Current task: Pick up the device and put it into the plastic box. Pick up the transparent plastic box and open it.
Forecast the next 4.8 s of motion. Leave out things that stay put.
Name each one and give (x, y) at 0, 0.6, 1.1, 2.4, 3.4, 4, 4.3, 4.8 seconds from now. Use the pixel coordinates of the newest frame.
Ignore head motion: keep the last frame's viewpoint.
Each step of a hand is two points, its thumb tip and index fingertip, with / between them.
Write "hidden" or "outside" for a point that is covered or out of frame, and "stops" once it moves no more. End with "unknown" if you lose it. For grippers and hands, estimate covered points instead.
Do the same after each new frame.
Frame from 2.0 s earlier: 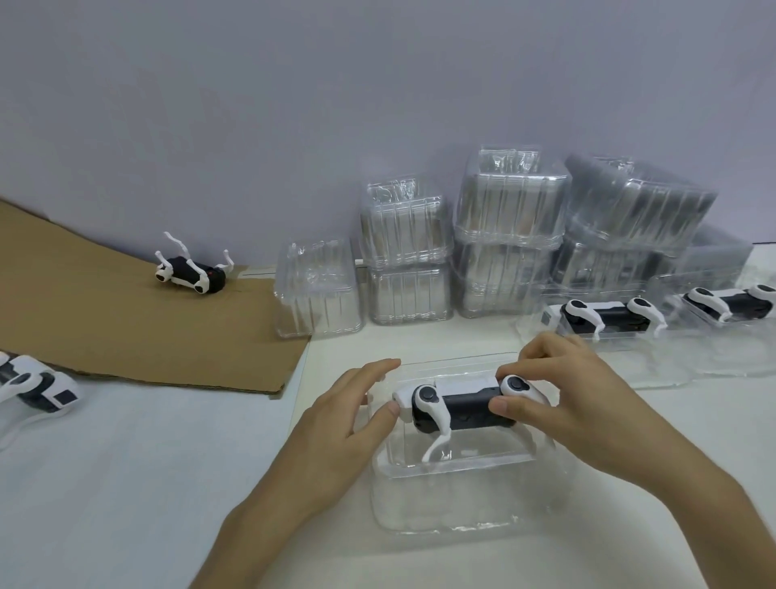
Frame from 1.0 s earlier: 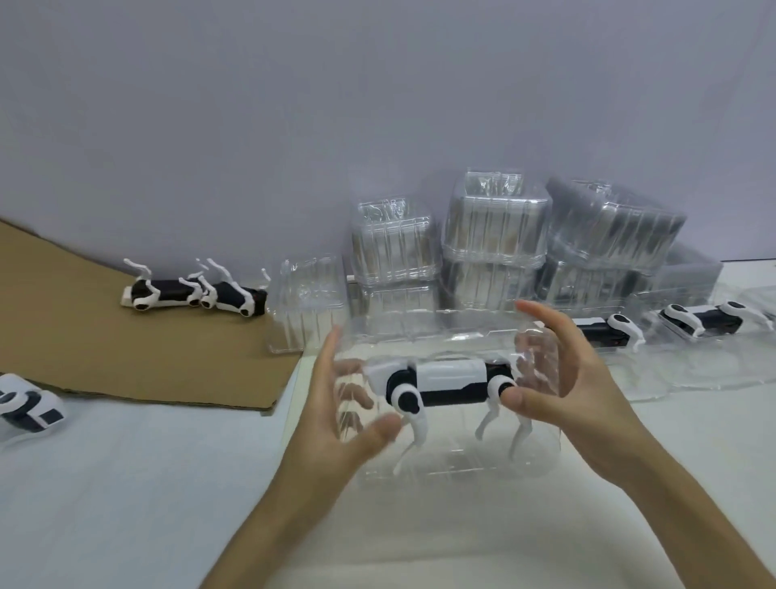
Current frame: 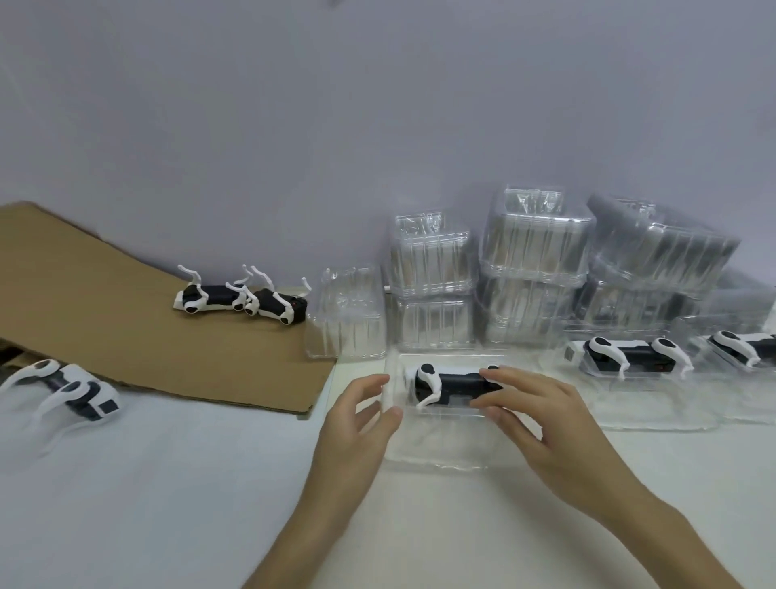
black and white robot dog: (458, 386) (480, 366) (508, 362) (679, 356) stops
clear plastic tray: (458, 413) (482, 390) (508, 385) (679, 382) stops
stack of clear plastic trays: (346, 313) (346, 313) (346, 313) (346, 313) (377, 345) (450, 385) (447, 383) (422, 365)
left hand: (395, 407)/(395, 377) (321, 370)/(350, 368) (326, 373)/(353, 369) (329, 377)/(360, 373) (354, 362)/(353, 346) (425, 402)/(412, 354) (435, 416)/(427, 390) (411, 402)/(404, 407)
right hand: (490, 409)/(472, 411) (381, 379)/(374, 370) (426, 379)/(414, 377) (535, 377)/(517, 355) (425, 415)/(411, 387) (451, 423)/(446, 385) (450, 424)/(448, 390) (455, 415)/(463, 386)

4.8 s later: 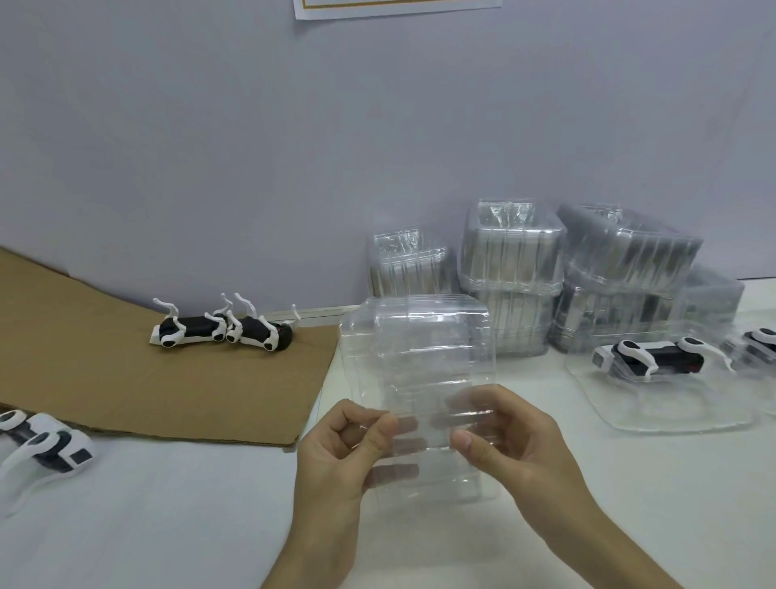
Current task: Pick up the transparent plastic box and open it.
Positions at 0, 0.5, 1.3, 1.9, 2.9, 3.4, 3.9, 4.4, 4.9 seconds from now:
stack of clear plastic trays: (406, 389) (406, 389) (312, 384) (336, 349) (336, 340) stops
clear plastic tray: (451, 398) (452, 395) (520, 344) (512, 344) (425, 413) (462, 368) (477, 472) (470, 466) (459, 481)
left hand: (396, 429)/(390, 434) (400, 430)/(408, 424) (262, 409)/(274, 398) (291, 331)/(296, 338) (379, 411)/(340, 361) (434, 432)/(422, 428) (383, 411)/(385, 398) (333, 387)/(347, 413) (257, 337)/(263, 343)
right hand: (442, 438)/(448, 408) (449, 442)/(447, 416) (519, 386)/(517, 365) (501, 398)/(503, 380) (478, 464)/(435, 407) (506, 376)/(510, 351) (512, 405)/(494, 399) (516, 405)/(496, 393) (569, 362)/(558, 360)

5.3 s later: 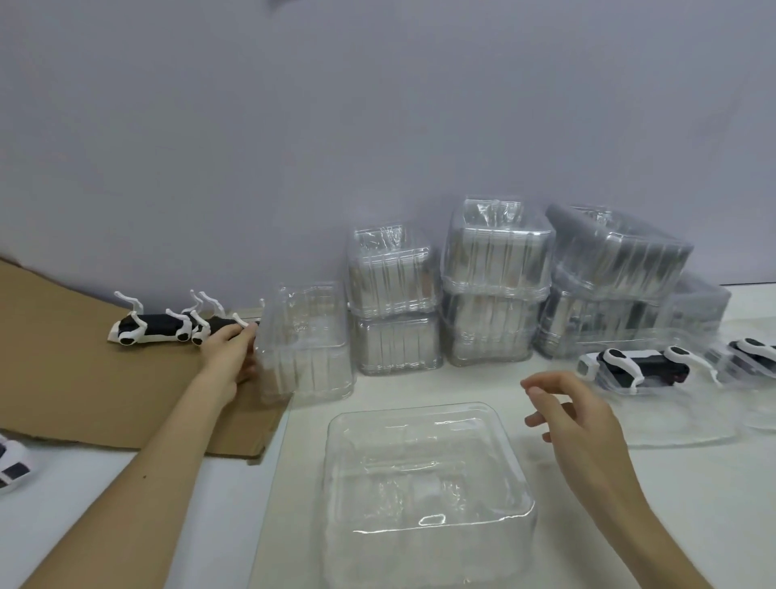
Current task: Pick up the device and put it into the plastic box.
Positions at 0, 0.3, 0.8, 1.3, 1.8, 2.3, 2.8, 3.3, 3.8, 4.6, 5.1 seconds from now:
clear plastic tray: (427, 495) (427, 495) (427, 495) (427, 495) (427, 495) (427, 495) (427, 495) (427, 495) (427, 495) (432, 520) (435, 519)
black and white robot dog: (228, 328) (227, 341) hidden (470, 405) (473, 396) (430, 458) (437, 456) (497, 386) (446, 475) (449, 425) (427, 482)
left hand: (257, 328)/(258, 333) (222, 337)/(237, 339) (270, 363)/(292, 371) (432, 445)/(450, 460) (380, 412)/(363, 364) (409, 475)/(410, 388) (415, 481)/(398, 379) (381, 440)/(379, 358) (360, 451)/(383, 403) (362, 445)/(380, 418) (350, 445)/(385, 420)
right hand: (533, 391)/(521, 389) (530, 395)/(519, 387) (531, 391)/(518, 387) (534, 396)/(447, 387) (522, 428)/(468, 359) (464, 507)/(467, 363) (472, 493)/(463, 389) (559, 385)/(505, 417) (523, 426)/(467, 449) (490, 418)/(477, 394) (456, 457)/(457, 443)

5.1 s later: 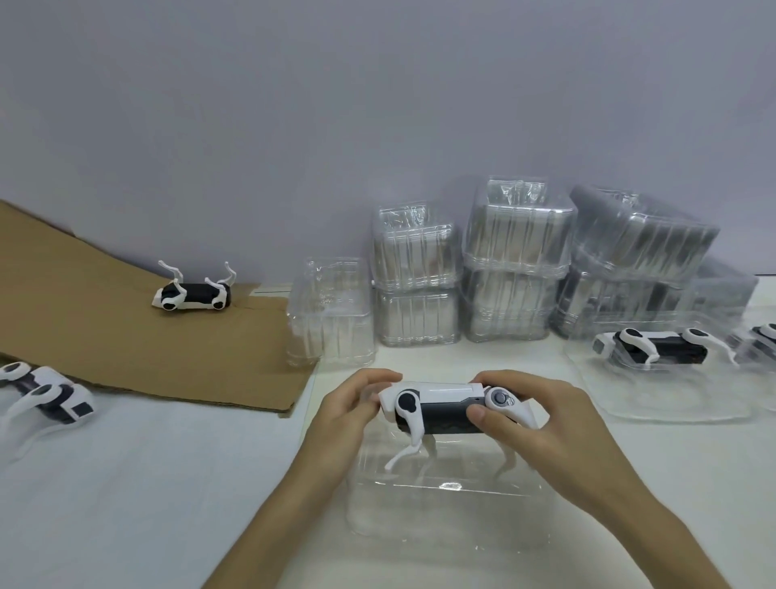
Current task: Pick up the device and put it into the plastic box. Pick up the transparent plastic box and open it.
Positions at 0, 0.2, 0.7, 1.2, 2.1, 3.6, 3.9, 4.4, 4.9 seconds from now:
clear plastic tray: (449, 468) (449, 470) (455, 470) (461, 469) (455, 416) (452, 435) (472, 429) (481, 417) (521, 375)
black and white robot dog: (446, 408) (446, 415) (447, 421) (458, 427) (441, 398) (445, 414) (471, 407) (479, 391) (527, 351)
left hand: (372, 401)/(405, 379) (373, 401)/(404, 382) (398, 386)/(411, 378) (403, 407)/(398, 374) (427, 421)/(384, 338) (418, 396)/(385, 369) (392, 389)/(383, 369) (420, 401)/(409, 379) (402, 418)/(414, 409)
right hand: (471, 411)/(472, 398) (474, 415)/(472, 404) (463, 421)/(463, 406) (473, 426)/(474, 403) (500, 413)/(508, 354) (482, 412)/(500, 377) (516, 377)/(527, 356) (499, 441)/(497, 406) (462, 378)/(448, 345)

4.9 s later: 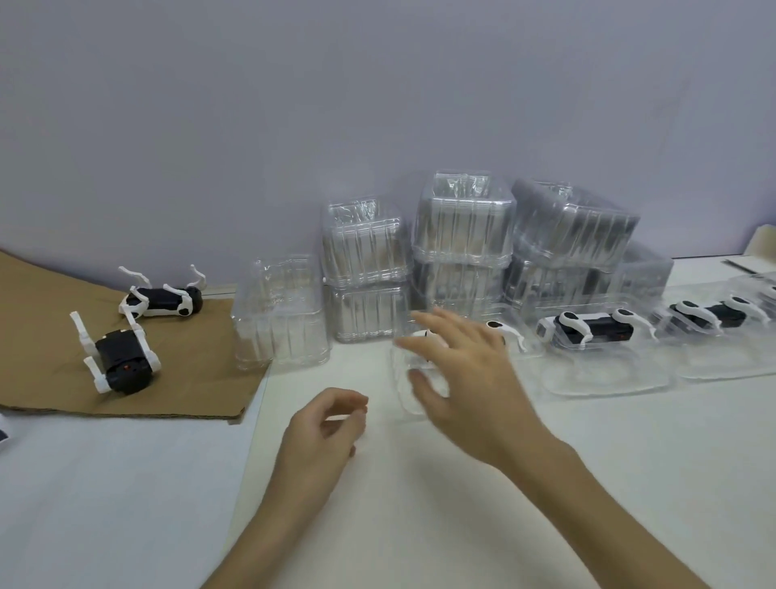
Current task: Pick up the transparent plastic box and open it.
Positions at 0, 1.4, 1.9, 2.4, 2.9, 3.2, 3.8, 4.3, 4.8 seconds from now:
black and white robot dog: (594, 328) (594, 328) (594, 328) (570, 327) (529, 333) (541, 332) (629, 327) stops
clear plastic tray: (597, 352) (597, 352) (597, 352) (578, 349) (534, 356) (546, 354) (631, 351) stops
clear plastic tray: (467, 362) (512, 358) (439, 376) (429, 390) (385, 371) (389, 372) (389, 372) (445, 383) (625, 300)
black and white robot dog: (473, 339) (516, 339) (443, 355) (426, 367) (380, 348) (383, 349) (383, 349) (435, 361) (626, 282)
left hand: (356, 414)/(367, 404) (334, 412)/(349, 412) (340, 396)/(344, 378) (384, 428)/(402, 377) (358, 413)/(362, 361) (342, 406)/(345, 369) (343, 406)/(352, 373) (368, 420)/(375, 366) (352, 418)/(356, 394)
right hand: (412, 369)/(398, 337) (463, 385)/(464, 332) (436, 356)/(429, 321) (532, 356)/(532, 334) (497, 378)/(489, 350) (514, 373)/(500, 349) (607, 348)/(593, 317) (425, 415)/(426, 394) (616, 329)/(620, 321)

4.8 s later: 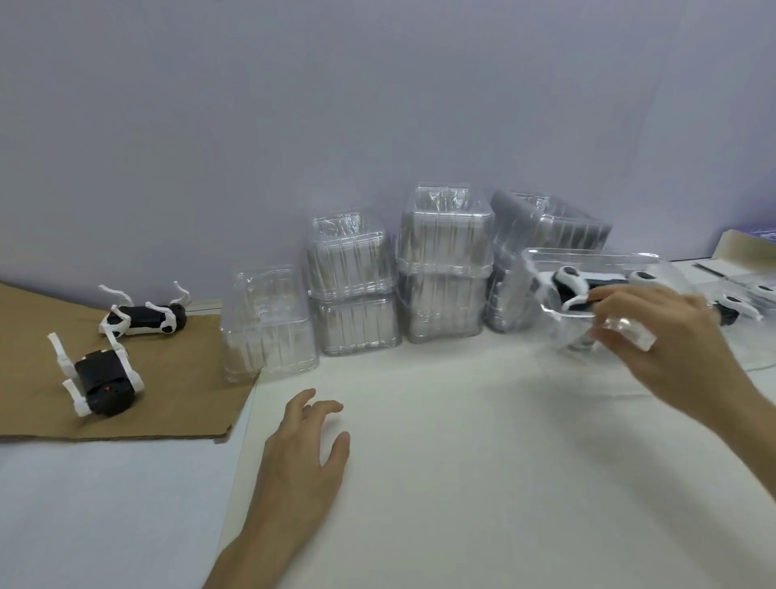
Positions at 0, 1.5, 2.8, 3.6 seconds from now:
stack of clear plastic trays: (268, 324) (260, 320) (343, 350) (276, 333)
clear plastic tray: hidden hidden (377, 356) (432, 336)
left hand: (340, 432)/(343, 407) (207, 391)/(216, 379) (291, 380)/(301, 378) (223, 336)/(248, 339)
right hand: (593, 334)/(595, 327) (275, 349)/(260, 309) (372, 403)/(375, 373) (457, 338)/(437, 331)

